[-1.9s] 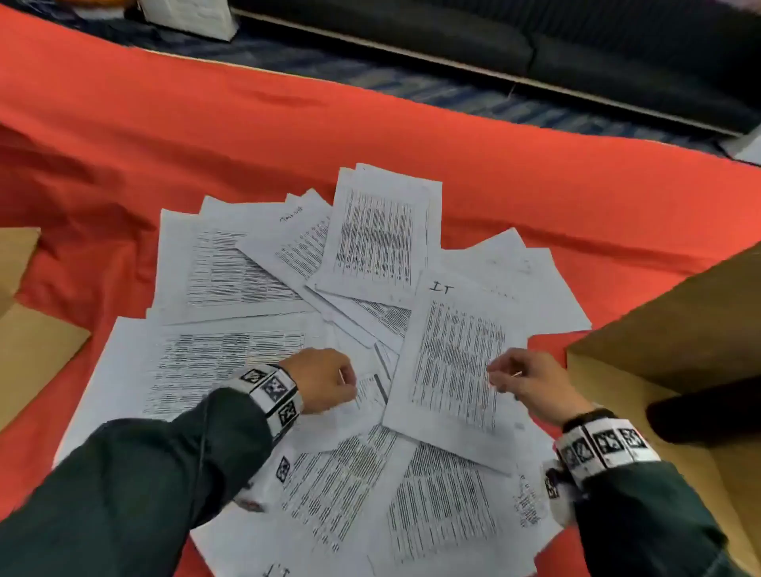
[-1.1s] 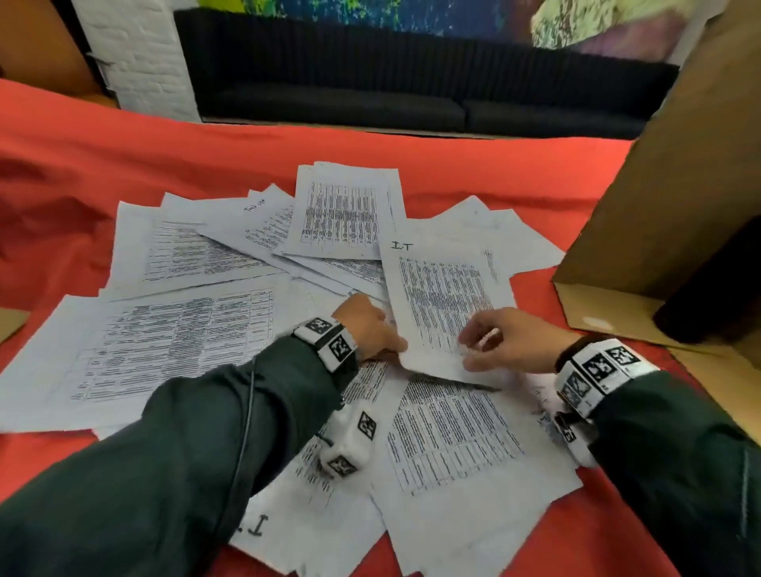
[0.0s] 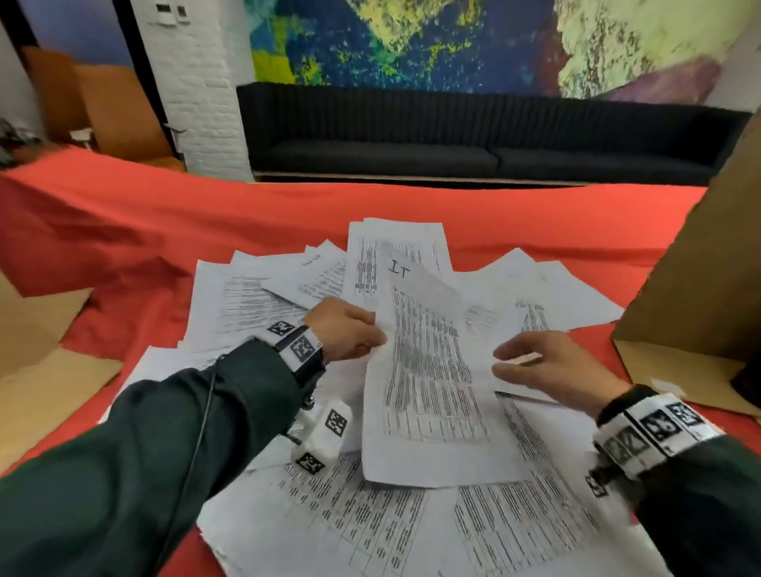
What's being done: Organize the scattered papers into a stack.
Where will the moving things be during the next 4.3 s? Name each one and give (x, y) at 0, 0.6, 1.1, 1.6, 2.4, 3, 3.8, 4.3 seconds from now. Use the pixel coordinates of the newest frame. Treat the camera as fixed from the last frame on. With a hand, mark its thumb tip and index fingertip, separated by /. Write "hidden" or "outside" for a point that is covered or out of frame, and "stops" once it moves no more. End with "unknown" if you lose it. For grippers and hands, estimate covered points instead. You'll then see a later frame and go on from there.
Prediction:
bunch of printed sheets with one marked IT: (428, 369) (408, 307) (415, 339) (426, 257) (423, 100) (399, 248) (349, 222) (361, 294)
left hand: (383, 340)/(383, 335) (374, 269)/(368, 272) (401, 303)/(369, 291) (398, 228)/(390, 221) outside/(331, 11) (327, 174)/(312, 207) (262, 147)/(255, 162) (305, 205)/(297, 221)
right hand: (488, 370)/(493, 360) (452, 291)/(470, 287) (462, 293)/(486, 276) (500, 250)/(505, 244) (570, 120)/(596, 120) (584, 177)/(612, 178) (628, 160)/(657, 162) (683, 136)/(699, 130)

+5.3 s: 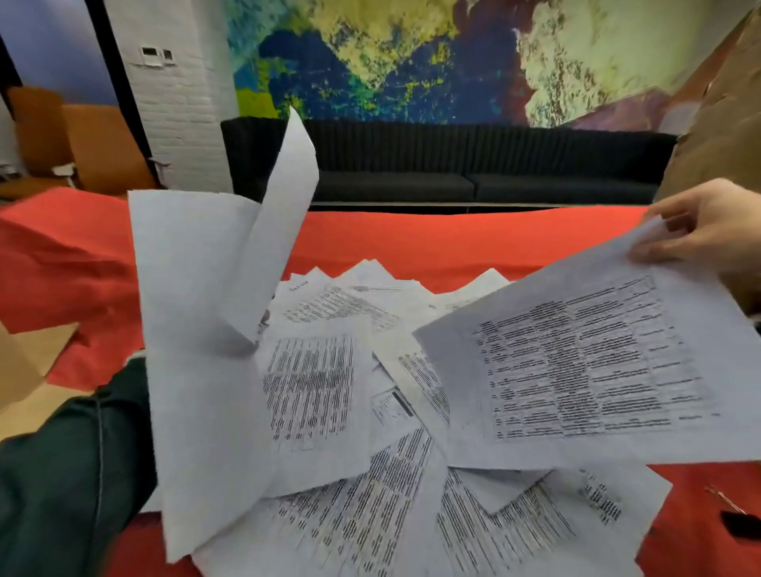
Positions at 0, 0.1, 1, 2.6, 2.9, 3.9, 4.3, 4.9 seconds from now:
bunch of printed sheets with one marked IT: (238, 357) (237, 358) (478, 391) hidden hidden (377, 364) (390, 355) (391, 368)
right hand: (624, 268)/(629, 248) (629, 265)/(629, 251) (504, 262)/(529, 255) unknown

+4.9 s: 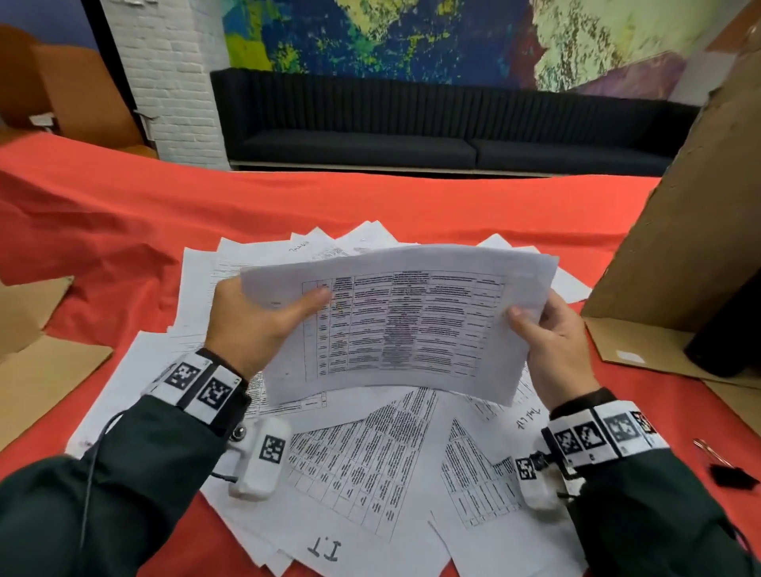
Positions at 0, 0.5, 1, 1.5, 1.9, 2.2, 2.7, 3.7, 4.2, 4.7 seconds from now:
bunch of printed sheets with one marked IT: (398, 324) (414, 328) (430, 212) (391, 267) outside outside outside outside stops
bunch of printed table sheets: (137, 375) (137, 375) (137, 375) (137, 375) (255, 380) (227, 382) (320, 331) (321, 354) (326, 354) (343, 320)
left hand: (329, 294)/(308, 281) (336, 269)/(260, 203) (370, 194)/(367, 193) (356, 284)/(334, 300) (40, 302)/(20, 312) outside outside (239, 302)/(212, 301) (194, 242)/(182, 284) (227, 240)/(228, 253)
right hand: (505, 311)/(505, 294) (497, 298)/(504, 285) (529, 199)/(550, 179) (440, 289)/(438, 277) (317, 369)/(351, 330) (313, 375)/(340, 313) (416, 319)/(411, 316) (405, 360)/(398, 341) (409, 350)/(400, 326) (429, 318)/(422, 292)

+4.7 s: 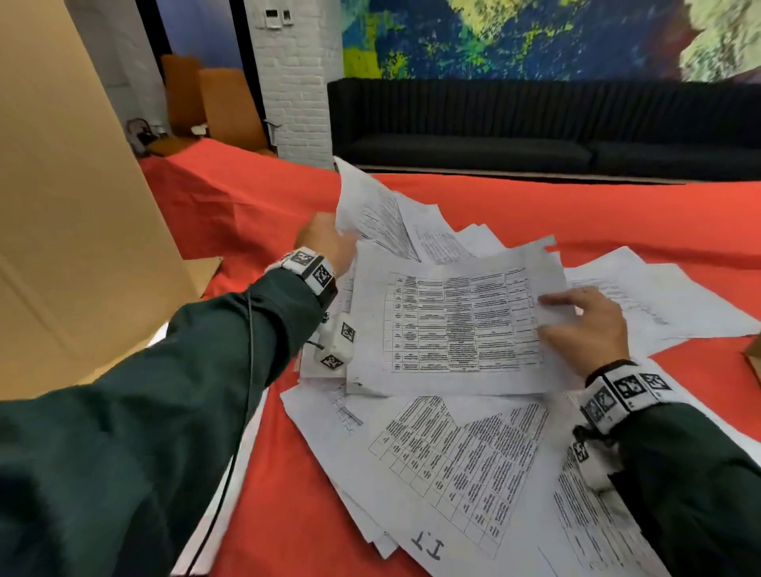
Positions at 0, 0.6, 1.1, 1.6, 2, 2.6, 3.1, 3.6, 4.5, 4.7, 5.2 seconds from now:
bunch of printed table sheets: (461, 321) (511, 233) (512, 254) (496, 266) (528, 227) (512, 173) (464, 291) (479, 263) (498, 258) (513, 261) (529, 263)
left hand: (351, 235)/(350, 247) (394, 128)/(420, 123) (449, 87)/(493, 46) (439, 87)/(382, 49) (452, 214)/(450, 189) (444, 139)/(434, 133) (453, 241)/(438, 216) (452, 233)/(434, 209) (456, 193)/(436, 189) (449, 94)/(414, 167) (441, 115)/(446, 137)
right hand: (545, 332)/(539, 302) (574, 163)/(570, 155) (539, 141)/(534, 68) (557, 171)/(571, 154) (577, 129)/(587, 115) (568, 176)/(561, 165) (525, 238)/(535, 214) (524, 253)/(539, 221) (585, 210)/(601, 189) (594, 213)/(650, 122) (605, 172)/(602, 134)

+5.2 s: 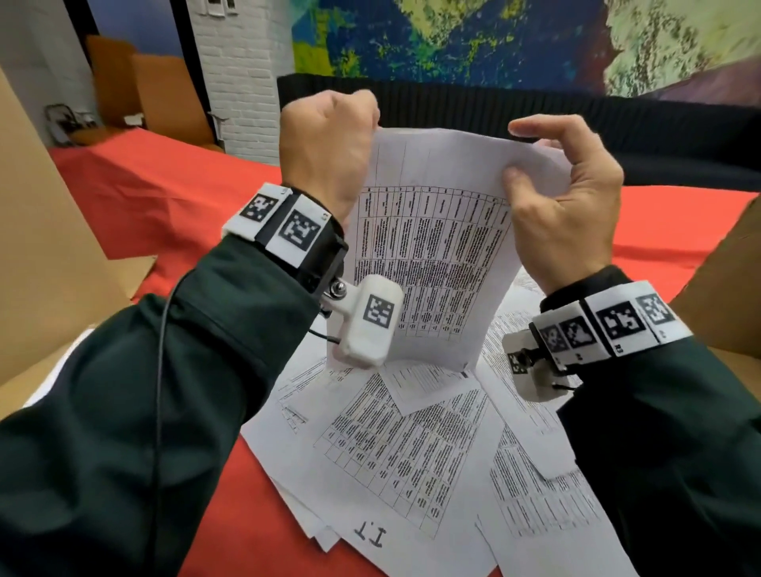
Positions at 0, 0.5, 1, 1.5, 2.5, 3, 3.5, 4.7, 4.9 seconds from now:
bunch of printed table sheets: (434, 250) (431, 249) (420, 262) (424, 274) (120, 315) (59, 431) (83, 440) (168, 340) (168, 340)
bunch of printed sheets marked Task List: (523, 410) (523, 410) (523, 410) (523, 410) (464, 307) (434, 294) (451, 293) (538, 337) (548, 331)
left hand: (367, 111)/(372, 132) (393, 225)/(381, 206) (387, 263)/(374, 244) (382, 304)/(373, 298) (102, 341)/(98, 341) (27, 460)/(29, 432) (114, 420)/(53, 340) (399, 342)/(375, 323) (406, 341)/(392, 310)
right hand: (518, 170)/(515, 135) (524, 161)/(566, 124) (481, 256)/(478, 229) (482, 308)/(477, 281) (418, 351)/(415, 340) (409, 354)/(410, 337) (410, 345)/(406, 329) (505, 366)/(510, 336) (532, 383)/(522, 344)

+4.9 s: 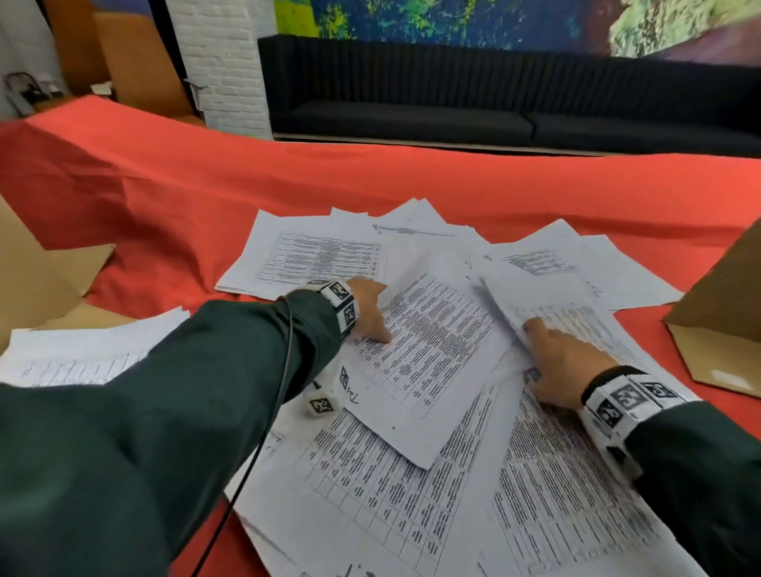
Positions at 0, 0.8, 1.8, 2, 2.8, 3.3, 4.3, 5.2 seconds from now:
bunch of printed sheets marked Task List: (559, 327) (426, 282) (482, 227) (534, 156) (463, 262) (434, 267) (436, 219) (412, 264)
left hand: (396, 338)/(381, 301) (363, 313)/(340, 310) (387, 246)/(381, 214) (438, 162)/(419, 138) (421, 221)/(405, 187) (399, 242)/(381, 226) (370, 234)/(356, 222) (376, 295)/(351, 271)
right hand: (537, 382)/(527, 337) (506, 319)/(462, 329) (538, 287)/(562, 275) (563, 220)/(577, 205) (583, 201)/(640, 178) (511, 236)/(538, 216) (525, 221)/(529, 192) (474, 279)/(490, 251)

